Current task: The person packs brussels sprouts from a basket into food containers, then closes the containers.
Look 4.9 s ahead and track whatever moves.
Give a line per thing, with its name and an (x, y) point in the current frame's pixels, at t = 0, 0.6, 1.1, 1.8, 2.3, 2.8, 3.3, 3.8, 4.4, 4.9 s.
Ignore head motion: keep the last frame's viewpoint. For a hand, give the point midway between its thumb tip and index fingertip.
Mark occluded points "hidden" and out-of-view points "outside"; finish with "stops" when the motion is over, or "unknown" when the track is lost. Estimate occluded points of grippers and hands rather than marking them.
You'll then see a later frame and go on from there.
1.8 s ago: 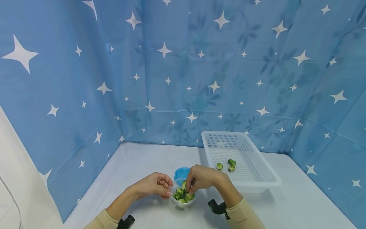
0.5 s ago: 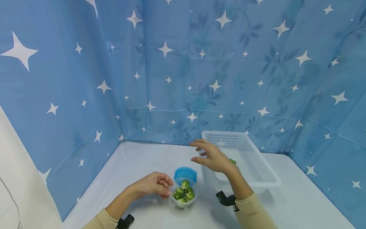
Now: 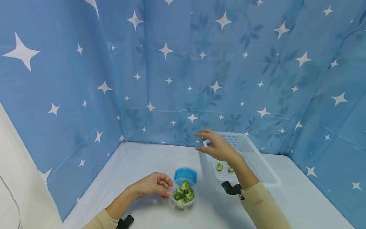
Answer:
green brussels sprout: (220, 167) (220, 167) (220, 167) (220, 167) (220, 167) (220, 167) (220, 168) (219, 168) (218, 164) (216, 155)
right hand: (198, 143) (208, 137) (214, 138) (216, 146) (217, 154) (219, 161) (221, 166) (222, 167) (221, 165) (217, 155)

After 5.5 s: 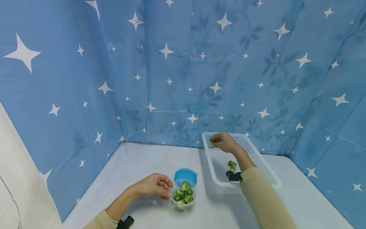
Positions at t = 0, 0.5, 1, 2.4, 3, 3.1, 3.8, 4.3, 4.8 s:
green brussels sprout: (212, 144) (205, 140) (196, 145) (180, 167) (177, 175) (177, 177) (177, 185) (177, 188) (177, 189)
right hand: (214, 143) (206, 140) (198, 145) (181, 169) (178, 177) (179, 179) (179, 188) (178, 190) (178, 191)

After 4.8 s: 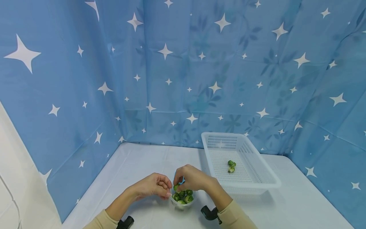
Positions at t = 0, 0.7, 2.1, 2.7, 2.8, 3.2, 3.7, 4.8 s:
right hand: (178, 190) (178, 190) (180, 169) (191, 150) (194, 146) (204, 139) (212, 138) (223, 146)

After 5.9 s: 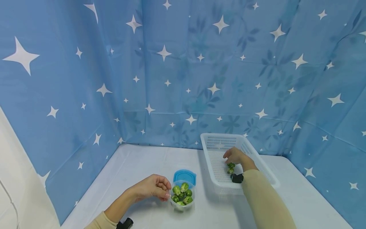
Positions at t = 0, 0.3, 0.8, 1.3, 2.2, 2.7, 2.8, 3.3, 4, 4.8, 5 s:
dark green brussels sprout: (231, 165) (231, 165) (230, 165) (229, 164) (225, 157) (217, 148) (216, 147) (207, 141) (198, 142) (191, 155) (190, 157)
right hand: (228, 161) (229, 162) (231, 164) (232, 164) (226, 156) (219, 146) (217, 145) (209, 140) (199, 142) (193, 156) (192, 158)

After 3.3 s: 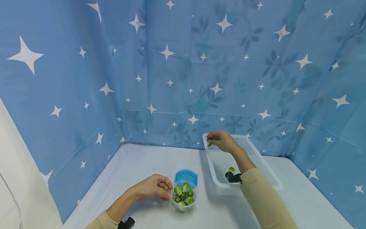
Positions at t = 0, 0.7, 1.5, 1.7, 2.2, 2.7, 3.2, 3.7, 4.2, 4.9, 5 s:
dark green brussels sprout: (209, 142) (200, 142) (193, 155) (192, 158) (188, 166) (183, 178) (181, 190) (178, 195) (177, 198) stops
right hand: (211, 140) (201, 143) (195, 156) (194, 158) (189, 168) (185, 180) (182, 191) (180, 196) stops

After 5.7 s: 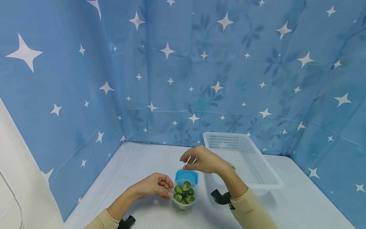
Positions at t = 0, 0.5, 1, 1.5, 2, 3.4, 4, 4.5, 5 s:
right hand: (184, 167) (196, 146) (205, 142) (214, 143) (220, 146) (228, 162) (231, 168) stops

